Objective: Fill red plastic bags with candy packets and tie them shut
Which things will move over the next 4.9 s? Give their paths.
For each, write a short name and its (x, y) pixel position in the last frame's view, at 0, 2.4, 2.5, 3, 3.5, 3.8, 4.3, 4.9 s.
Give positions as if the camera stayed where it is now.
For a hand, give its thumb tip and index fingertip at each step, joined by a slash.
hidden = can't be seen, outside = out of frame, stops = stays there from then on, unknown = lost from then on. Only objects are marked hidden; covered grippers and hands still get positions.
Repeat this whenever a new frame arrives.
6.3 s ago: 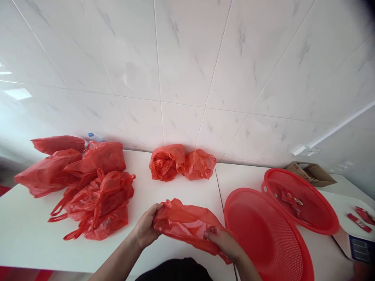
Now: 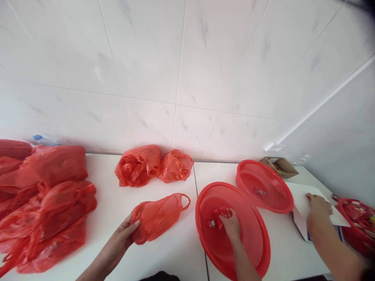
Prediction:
red plastic bag: (158, 217) (156, 209) (156, 208) (152, 209) (145, 209) (135, 223) (143, 225) (141, 228)
handful of candy packets: (223, 215) (156, 208) (156, 208) (156, 208) (150, 210) (138, 223) (139, 227) (139, 226)
small red candy packet: (212, 224) (207, 211) (194, 209) hidden hidden hidden hidden hidden
left hand: (141, 219)/(146, 208) (131, 209)/(129, 214) (132, 208)/(130, 213) (130, 208)/(127, 214) (117, 206)/(115, 210) (105, 212)/(105, 217) (107, 221)/(103, 228) (106, 225)/(99, 234)
right hand: (222, 213)/(229, 208) (276, 210)/(275, 202) (236, 211)/(234, 200) (179, 216)/(186, 199) (178, 209)/(179, 202) (162, 201)/(161, 193) (172, 211)/(174, 199) (171, 216)/(172, 210)

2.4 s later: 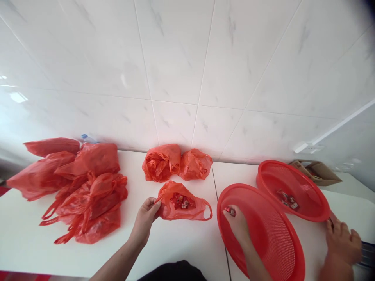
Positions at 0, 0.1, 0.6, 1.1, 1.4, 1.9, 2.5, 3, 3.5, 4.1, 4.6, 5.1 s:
red plastic bag: (182, 203) (182, 202) (178, 203) (172, 202) (166, 213) (172, 216) (170, 218) (174, 213) (175, 219) (170, 236) (168, 244) (170, 244)
handful of candy packets: (180, 202) (180, 202) (180, 202) (176, 204) (168, 214) (168, 217) (168, 217) hidden hidden hidden hidden hidden
small red candy packet: (230, 211) (218, 207) hidden hidden hidden hidden hidden hidden hidden hidden hidden hidden
left hand: (161, 201)/(158, 205) (162, 200)/(159, 205) (160, 200)/(157, 205) (149, 196)/(147, 200) (140, 201)/(140, 205) (142, 209)/(138, 214) (142, 212)/(136, 219) (145, 219)/(147, 200) (173, 209)/(174, 204) (171, 209)/(169, 218) (175, 224)/(174, 211) (173, 215)/(170, 221)
right hand: (314, 218)/(312, 209) (265, 214)/(262, 202) (202, 212)/(208, 197) (201, 205)/(202, 199) (189, 196)/(187, 188) (198, 206)/(198, 195) (198, 211)/(196, 205) (205, 215)/(215, 200) (190, 196)/(187, 197) (173, 228)/(172, 213) (174, 221)/(172, 224) (180, 221)/(180, 220)

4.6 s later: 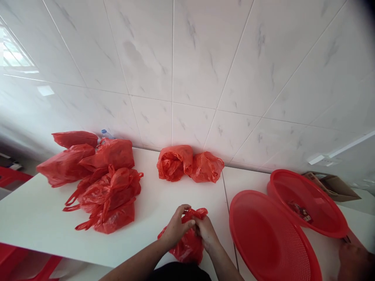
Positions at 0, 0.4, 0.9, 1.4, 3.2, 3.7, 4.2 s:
red plastic bag: (186, 240) (188, 241) (191, 240) (185, 239) (128, 178) stops
left hand: (192, 222)/(190, 209) (190, 213)/(187, 219) (187, 226)/(187, 226) (159, 235)/(161, 228) (137, 183)/(132, 173) (169, 221)/(167, 194) (166, 220)/(166, 195)
right hand: (193, 219)/(191, 222) (200, 219)/(199, 219) (200, 219)/(196, 212) (210, 225)/(209, 219) unknown

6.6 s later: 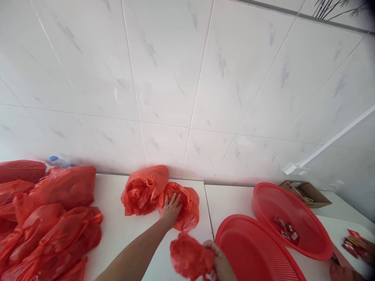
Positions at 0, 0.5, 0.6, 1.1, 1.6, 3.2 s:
red plastic bag: (191, 256) (181, 240) (183, 237) (193, 279) outside outside
left hand: (177, 217)/(183, 205) (174, 228)/(183, 211) (175, 221)/(182, 210) (187, 217)/(192, 204) (180, 272)/(179, 270) (128, 270)/(129, 264)
right hand: (203, 264)/(201, 254) (187, 228)/(185, 211) (195, 238)/(192, 219) (327, 270)/(326, 255) outside/(314, 261) outside/(197, 279)

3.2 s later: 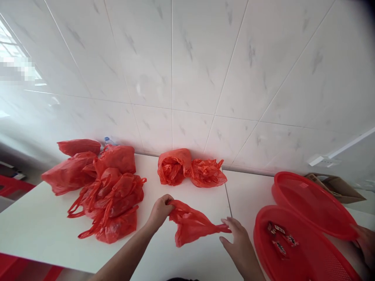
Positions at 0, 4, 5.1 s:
red plastic bag: (192, 223) (209, 231) (211, 243)
left hand: (172, 209)/(173, 206) (188, 224)/(181, 208) (192, 218)/(189, 225)
right hand: (223, 236)/(221, 223) (227, 224)/(218, 227) (227, 221)/(226, 232)

